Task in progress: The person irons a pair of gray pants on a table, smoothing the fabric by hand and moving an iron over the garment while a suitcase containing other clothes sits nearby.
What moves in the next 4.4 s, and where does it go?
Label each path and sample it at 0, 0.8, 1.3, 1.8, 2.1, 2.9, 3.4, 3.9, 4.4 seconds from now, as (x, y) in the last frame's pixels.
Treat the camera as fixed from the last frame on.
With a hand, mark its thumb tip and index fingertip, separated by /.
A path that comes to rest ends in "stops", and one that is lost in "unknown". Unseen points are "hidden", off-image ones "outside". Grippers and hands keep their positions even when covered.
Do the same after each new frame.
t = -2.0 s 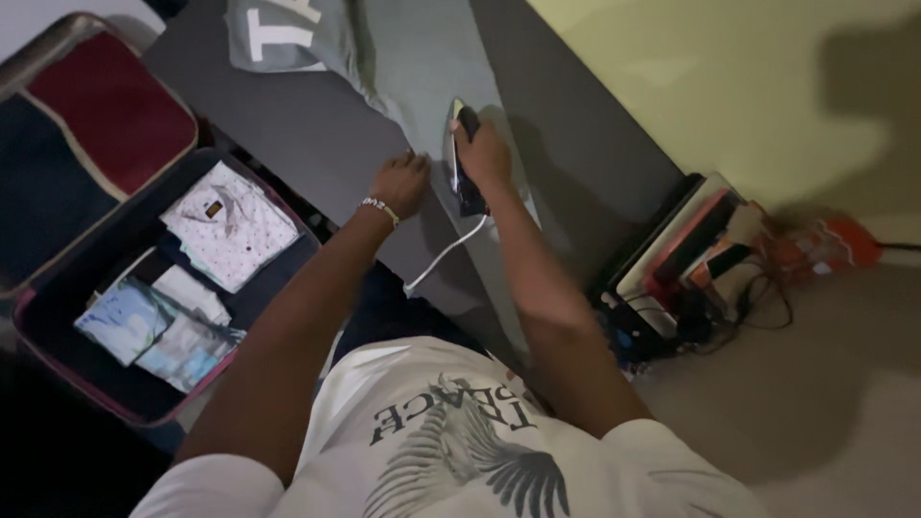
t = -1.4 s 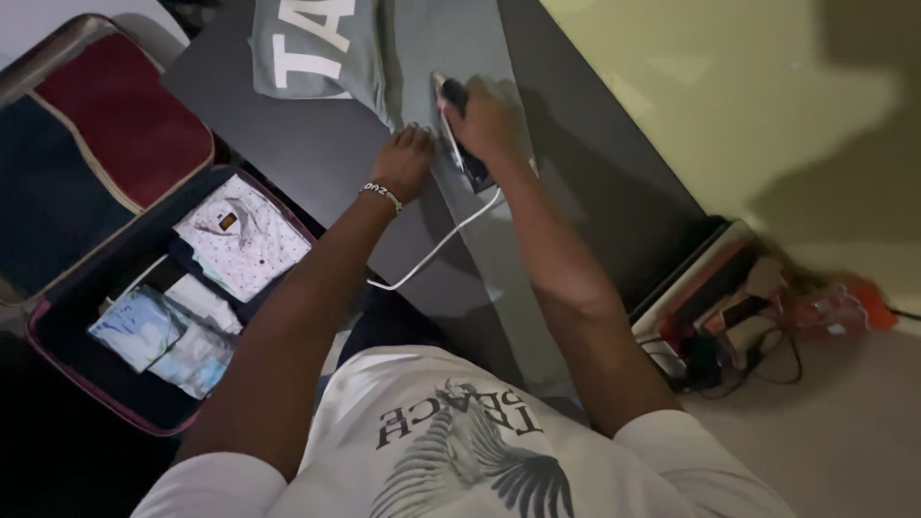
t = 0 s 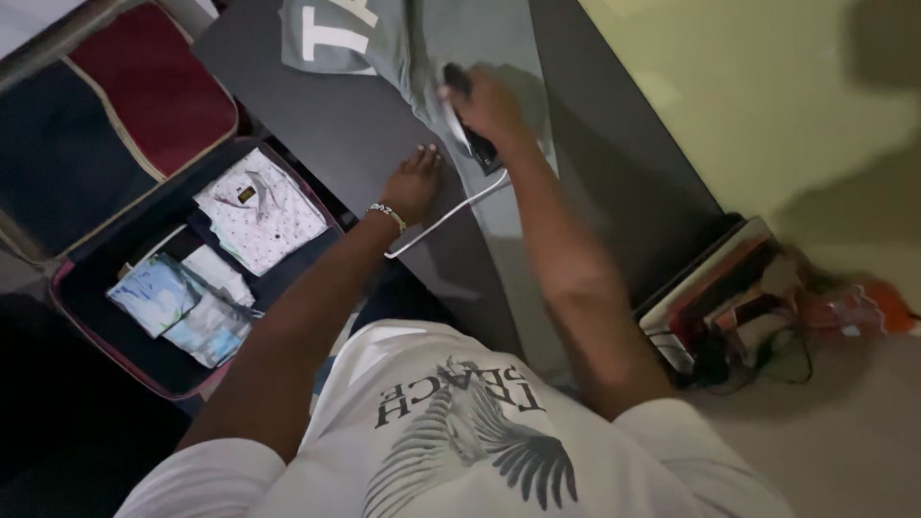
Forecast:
black and silver clothes iron: (469, 119) (530, 207) (546, 268) (567, 325) (565, 340) (577, 366) (563, 350) (563, 319) (559, 339)
left hand: (426, 185)/(435, 157) (448, 250)/(481, 214) (485, 314)/(514, 291) (490, 345)/(528, 325) (491, 361)/(528, 340) (493, 348)/(524, 328) (482, 365)/(522, 330) (499, 360)/(524, 325) (504, 355)/(526, 322)
right hand: (449, 81)/(477, 76) (525, 180)/(545, 174) (548, 243)/(569, 236) (563, 312)/(576, 300) (576, 316)/(592, 312) (584, 344)/(600, 346) (565, 328)/(589, 322) (563, 300)/(577, 301) (553, 320)/(573, 309)

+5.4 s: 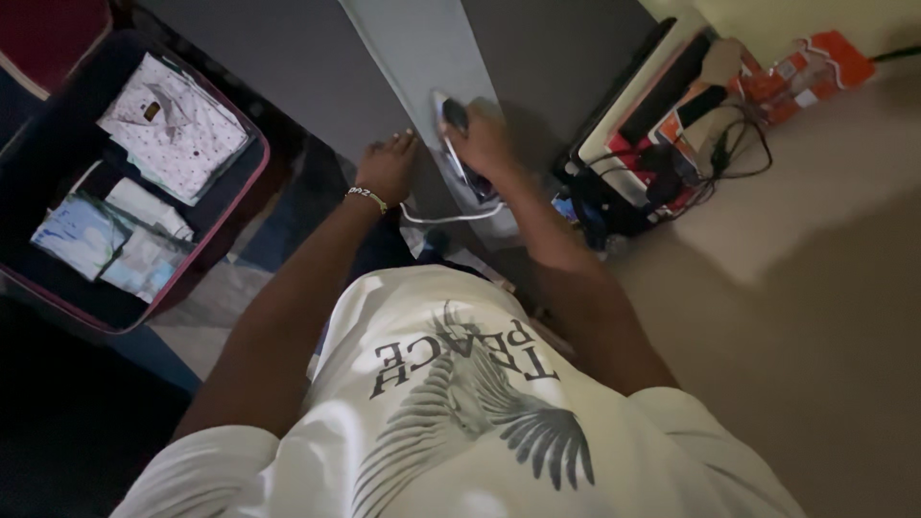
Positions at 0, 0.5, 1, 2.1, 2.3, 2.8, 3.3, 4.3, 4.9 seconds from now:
black and silver clothes iron: (463, 147) (434, 120) (397, 79) outside outside (406, 18) (426, 115) (481, 209) (467, 206)
left hand: (400, 178)/(415, 139) (376, 145)/(389, 101) (334, 106)/(336, 52) (308, 15)/(308, 2) (312, 20)/(309, 6) (344, 72)/(336, 51) (388, 161)/(386, 147) (433, 233)/(435, 225) (430, 236)/(434, 228)
right hand: (449, 117)/(471, 109) (420, 102)/(442, 95) (370, 64)/(394, 46) outside outside outside (413, 93)/(442, 87) (470, 189)/(495, 186) (444, 190)/(462, 176)

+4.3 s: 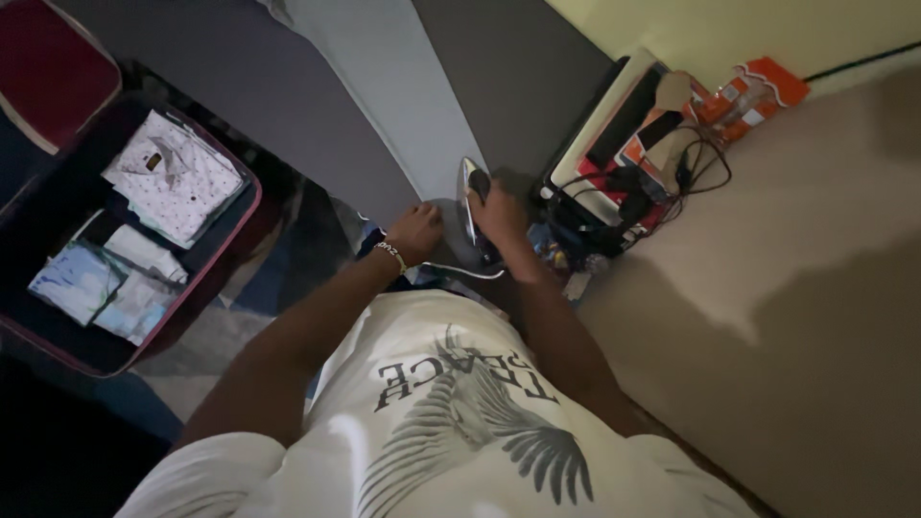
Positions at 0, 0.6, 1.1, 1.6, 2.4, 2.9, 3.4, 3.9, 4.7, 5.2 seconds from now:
black and silver clothes iron: (478, 210) (463, 207) (424, 151) (353, 48) outside outside (397, 4) (414, 87) (442, 208) (459, 214)
left hand: (431, 236)/(433, 229) (428, 240)/(432, 232) (366, 180)/(374, 158) (296, 50)/(297, 17) outside outside (347, 59)/(336, 16) (373, 136)/(366, 100) (409, 227)/(414, 205) (408, 223)/(414, 203)
right hand: (465, 189)/(490, 187) (440, 192)/(458, 179) (401, 125)/(426, 120) (315, 21)/(348, 12) outside outside outside (405, 47)/(433, 51) (431, 191)/(451, 183) (445, 200)/(464, 194)

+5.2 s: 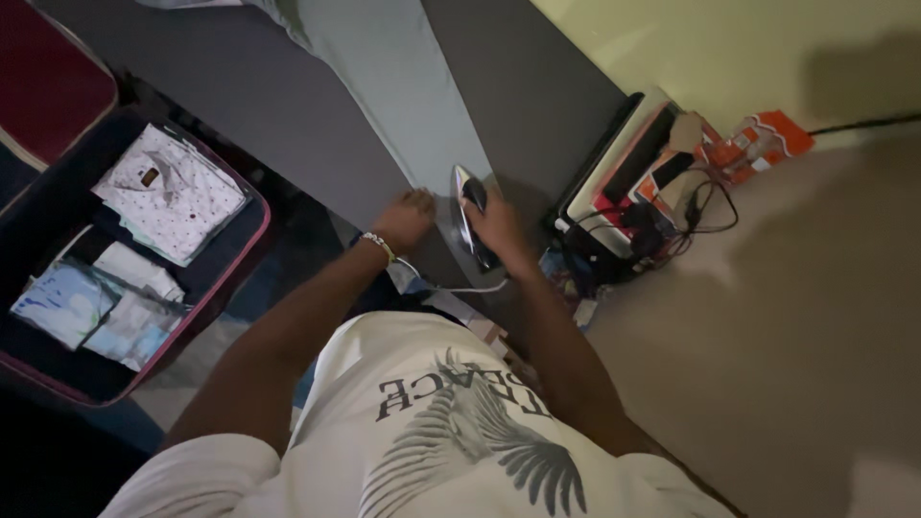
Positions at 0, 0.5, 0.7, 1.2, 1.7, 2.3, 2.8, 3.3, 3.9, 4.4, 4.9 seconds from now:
black and silver clothes iron: (473, 217) (409, 99) (401, 55) (422, 49) (465, 116) (511, 212) (524, 246) (505, 232) (411, 143) (351, 52) (334, 5)
left hand: (424, 227)/(430, 208) (384, 133)/(372, 87) (380, 102)/(362, 49) (391, 99)/(380, 43) (423, 155)/(418, 105) (475, 233)/(482, 202) (485, 249)/(490, 221) (454, 238)/(463, 214) (369, 153)/(364, 123) (309, 90)/(311, 75) (314, 74)/(310, 61)
right hand: (461, 204)/(477, 199) (390, 72)/(413, 68) (380, 25)/(402, 29) (417, 11)/(445, 20) (455, 84)/(481, 93) (504, 191)/(522, 192) (516, 226)/(537, 222) (492, 219)/(506, 203) (387, 130)/(412, 117) (319, 27)/(351, 28) outside

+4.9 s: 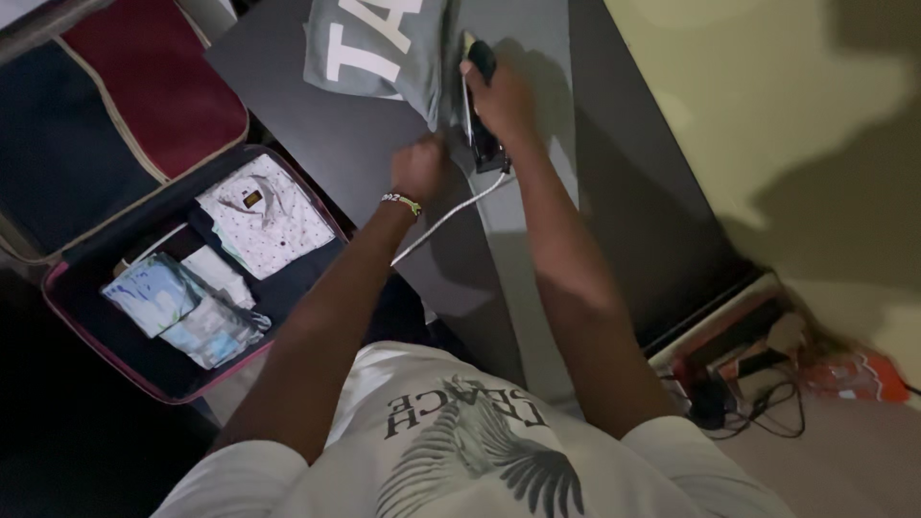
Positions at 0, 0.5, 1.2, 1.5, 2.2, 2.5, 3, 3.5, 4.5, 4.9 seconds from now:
black and silver clothes iron: (481, 105) (509, 96) (530, 211) (524, 257) (551, 344) (549, 356) (541, 313) (521, 198) (555, 77) (548, 136)
left hand: (440, 156)/(439, 144) (441, 172)/(453, 146) (474, 263)/(487, 234) (478, 287)/(493, 268) (496, 338)/(507, 324) (499, 337)/(506, 326) (487, 303)/(496, 292) (478, 207)/(481, 182) (510, 109)/(512, 64) (493, 128)/(497, 85)
right hand: (462, 68)/(487, 81) (501, 54)/(526, 57) (531, 180)/(552, 185) (516, 233)/(536, 232) (550, 324)/(572, 313) (543, 337)/(562, 331) (535, 290)/(556, 285) (510, 171)/(534, 173) (553, 32)/(581, 40) (543, 102)/(570, 109)

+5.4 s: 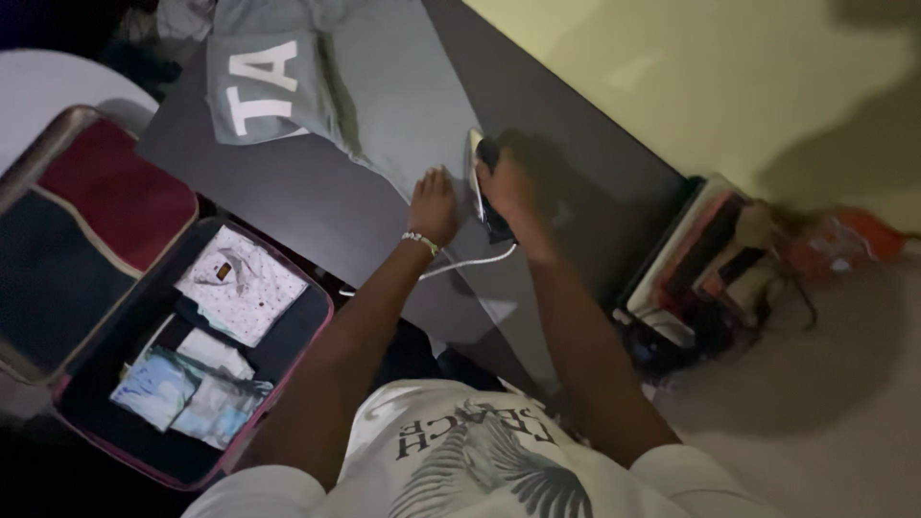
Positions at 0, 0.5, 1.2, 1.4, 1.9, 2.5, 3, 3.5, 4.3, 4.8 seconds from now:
black and silver clothes iron: (488, 187) (535, 268) (571, 369) (569, 384) (545, 367) (471, 286) (424, 200) (403, 140) (421, 111) (454, 136)
left hand: (447, 207)/(443, 171) (499, 303)/(500, 257) (529, 375)/(534, 346) (533, 396)/(539, 372) (494, 370)/(500, 351) (414, 293)/(421, 261) (384, 206)/(384, 174) (394, 168)/(381, 140) (392, 162)/(389, 157) (399, 172)/(390, 162)
right hand: (480, 158)/(503, 160) (523, 242)/(545, 240) (567, 348)/(585, 342) (562, 366)/(579, 350) (533, 347)/(549, 344) (448, 266)/(471, 257) (400, 178)/(420, 172) (376, 113)/(403, 107) (402, 81)/(423, 63) (451, 95)/(479, 105)

